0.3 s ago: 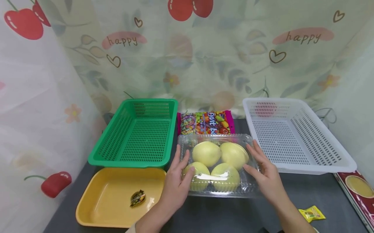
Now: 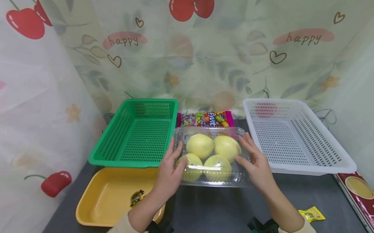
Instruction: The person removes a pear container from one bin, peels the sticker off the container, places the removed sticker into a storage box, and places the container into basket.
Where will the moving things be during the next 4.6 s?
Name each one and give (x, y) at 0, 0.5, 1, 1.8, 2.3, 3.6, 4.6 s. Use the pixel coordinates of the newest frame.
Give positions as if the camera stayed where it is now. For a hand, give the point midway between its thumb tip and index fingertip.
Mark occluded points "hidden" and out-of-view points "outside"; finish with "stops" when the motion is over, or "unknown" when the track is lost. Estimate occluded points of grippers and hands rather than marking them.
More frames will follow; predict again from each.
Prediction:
clear plastic container of pears: (210, 156) (196, 143) (180, 130) (147, 123) (140, 121) (137, 134) (139, 139)
left hand: (184, 148) (171, 136) (156, 123) (127, 114) (120, 113) (123, 124) (126, 130)
right hand: (234, 145) (218, 131) (203, 119) (170, 113) (161, 112) (157, 122) (148, 133)

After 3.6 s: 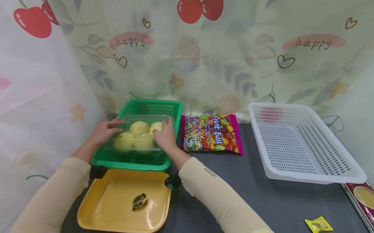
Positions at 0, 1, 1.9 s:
right hand: (161, 123) (152, 134) unknown

